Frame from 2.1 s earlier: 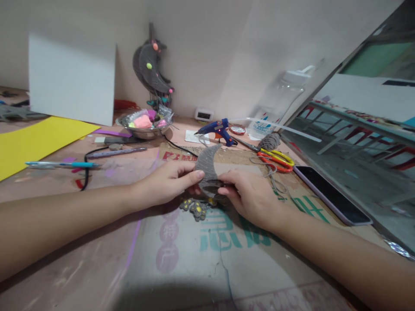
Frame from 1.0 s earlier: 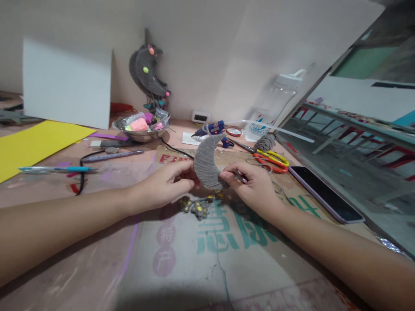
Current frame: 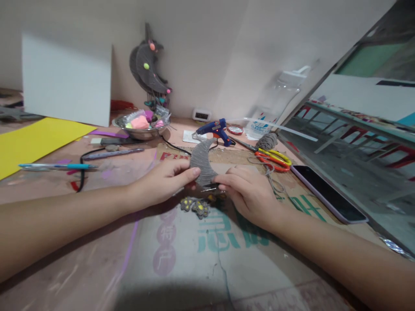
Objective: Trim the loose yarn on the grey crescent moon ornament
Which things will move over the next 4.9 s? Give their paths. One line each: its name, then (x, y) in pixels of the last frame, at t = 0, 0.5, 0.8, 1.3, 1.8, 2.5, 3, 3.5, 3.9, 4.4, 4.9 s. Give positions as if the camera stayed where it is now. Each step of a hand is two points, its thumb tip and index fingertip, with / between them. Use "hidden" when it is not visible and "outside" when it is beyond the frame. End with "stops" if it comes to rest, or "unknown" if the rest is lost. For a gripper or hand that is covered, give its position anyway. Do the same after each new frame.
small metal thread snips: (215, 187) (224, 182) (220, 180) (217, 183) (217, 183) (222, 180) (221, 180) (219, 182) (221, 181) (218, 184) (216, 184)
right hand: (220, 186)/(214, 183) (218, 189)/(217, 179) (219, 187)/(211, 173) (220, 185)/(217, 180) (219, 185)/(218, 180) (220, 183)/(219, 177) (220, 183)/(220, 178) (220, 183)/(219, 180) (221, 183)/(220, 178) (219, 184)/(218, 181) (220, 184)/(217, 181)

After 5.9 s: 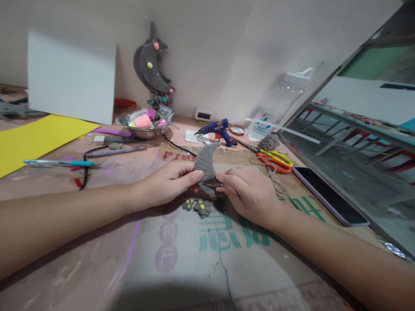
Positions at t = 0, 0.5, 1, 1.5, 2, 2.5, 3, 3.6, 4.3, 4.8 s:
grey yarn crescent moon ornament with flower charms: (205, 168) (205, 168) (205, 168) (205, 167) (213, 162) (209, 166) (212, 162) (208, 167) (207, 176) (207, 174)
small metal thread snips: (217, 184) (220, 183) (216, 184) (231, 180) (233, 185) (234, 184) (239, 181) (232, 185) (234, 190) (236, 189)
left hand: (206, 174)/(201, 187) (205, 174)/(201, 187) (205, 174)/(200, 187) (206, 172)/(201, 186) (209, 174)/(196, 185) (203, 171)/(197, 183) (200, 160)/(197, 170) (202, 175)/(203, 180) (207, 172)/(197, 186) (207, 171)/(197, 187)
right hand: (220, 186)/(218, 181) (222, 186)/(218, 180) (219, 187)/(216, 180) (223, 183)/(222, 173) (225, 183)/(228, 183) (230, 184)/(228, 185) (230, 181)/(229, 183) (227, 185)/(225, 186) (224, 188)/(226, 191) (224, 186)/(227, 191)

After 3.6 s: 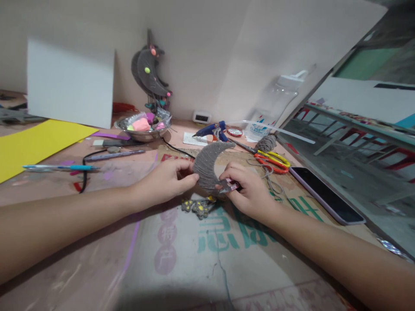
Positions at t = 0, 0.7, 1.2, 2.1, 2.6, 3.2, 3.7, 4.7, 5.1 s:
small metal thread snips: (230, 186) (231, 191) (233, 190) (245, 170) (219, 184) (216, 186) (214, 188) (212, 187) (210, 187)
left hand: (200, 177)/(201, 182) (204, 174)/(195, 188) (204, 172)/(194, 189) (202, 173)/(190, 188) (202, 174)/(190, 189) (202, 173)/(190, 189) (202, 174)/(192, 190) stops
right hand: (224, 186)/(222, 187) (221, 189)/(224, 192) (221, 188)/(225, 192) (229, 177)/(227, 169) (223, 186)/(218, 181) (222, 188)/(217, 182) stops

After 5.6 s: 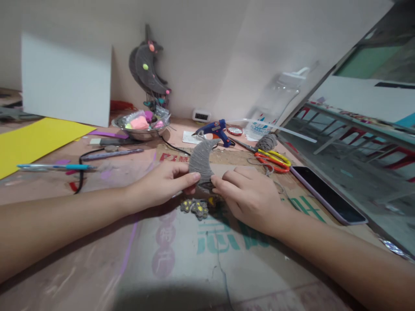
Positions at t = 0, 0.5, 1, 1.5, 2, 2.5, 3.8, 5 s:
small metal thread snips: (209, 187) (212, 186) (210, 187) (209, 187) (209, 188) (211, 187) (230, 185) (232, 187)
left hand: (202, 176)/(192, 192) (202, 175)/(193, 191) (202, 176)/(193, 191) (202, 176)/(191, 192) (202, 177)/(192, 193) (202, 174)/(193, 191) (203, 175)/(196, 189) (204, 186)/(201, 195)
right hand: (222, 189)/(213, 181) (220, 188)/(216, 182) (219, 188)/(215, 183) (218, 189)/(214, 184) (219, 188)/(214, 185) (219, 187)/(214, 182) (221, 185)/(222, 181) (226, 184)/(224, 186)

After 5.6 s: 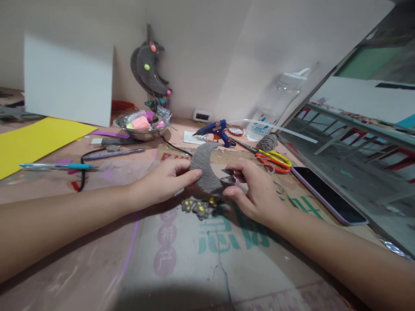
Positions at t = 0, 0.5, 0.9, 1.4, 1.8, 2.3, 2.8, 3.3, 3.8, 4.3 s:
small metal thread snips: (233, 177) (216, 188) (211, 188) (210, 188) (211, 188) (213, 188) (211, 190) (233, 183) (232, 187) (231, 189)
left hand: (203, 173)/(194, 186) (202, 173)/(194, 186) (202, 173)/(193, 186) (201, 173)/(193, 186) (202, 174)/(196, 186) (202, 174)/(195, 186) (202, 174)/(195, 187) (203, 172)/(199, 183) (205, 172)/(205, 179) (201, 163)/(195, 179)
right hand: (224, 186)/(224, 176) (222, 191)/(212, 182) (219, 188)/(212, 182) (219, 189)/(212, 182) (222, 188)/(211, 181) (219, 188)/(212, 180) (222, 190)/(211, 182) (224, 180)/(223, 181) (224, 181)/(222, 185) (224, 182)/(222, 186)

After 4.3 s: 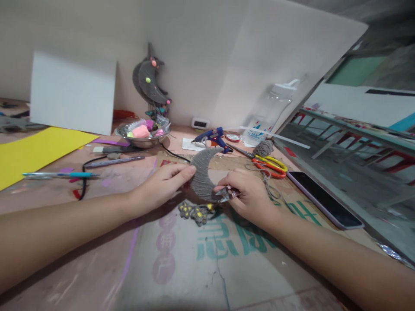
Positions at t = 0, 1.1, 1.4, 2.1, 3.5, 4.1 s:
grey yarn crescent moon ornament with flower charms: (200, 176) (194, 181) (196, 181) (204, 192) stops
small metal thread snips: (228, 194) (223, 200) (223, 200) (216, 178) (214, 180) (220, 174)
left hand: (198, 170)/(193, 185) (189, 161)/(191, 182) (198, 173)/(193, 184) (199, 184)/(199, 194) (200, 186)/(199, 198) (199, 184)/(210, 180)
right hand: (221, 188)/(219, 192) (213, 192)/(218, 195) (214, 193)/(219, 195) (218, 183)/(214, 173) (216, 184)/(212, 178) (218, 181)/(215, 171)

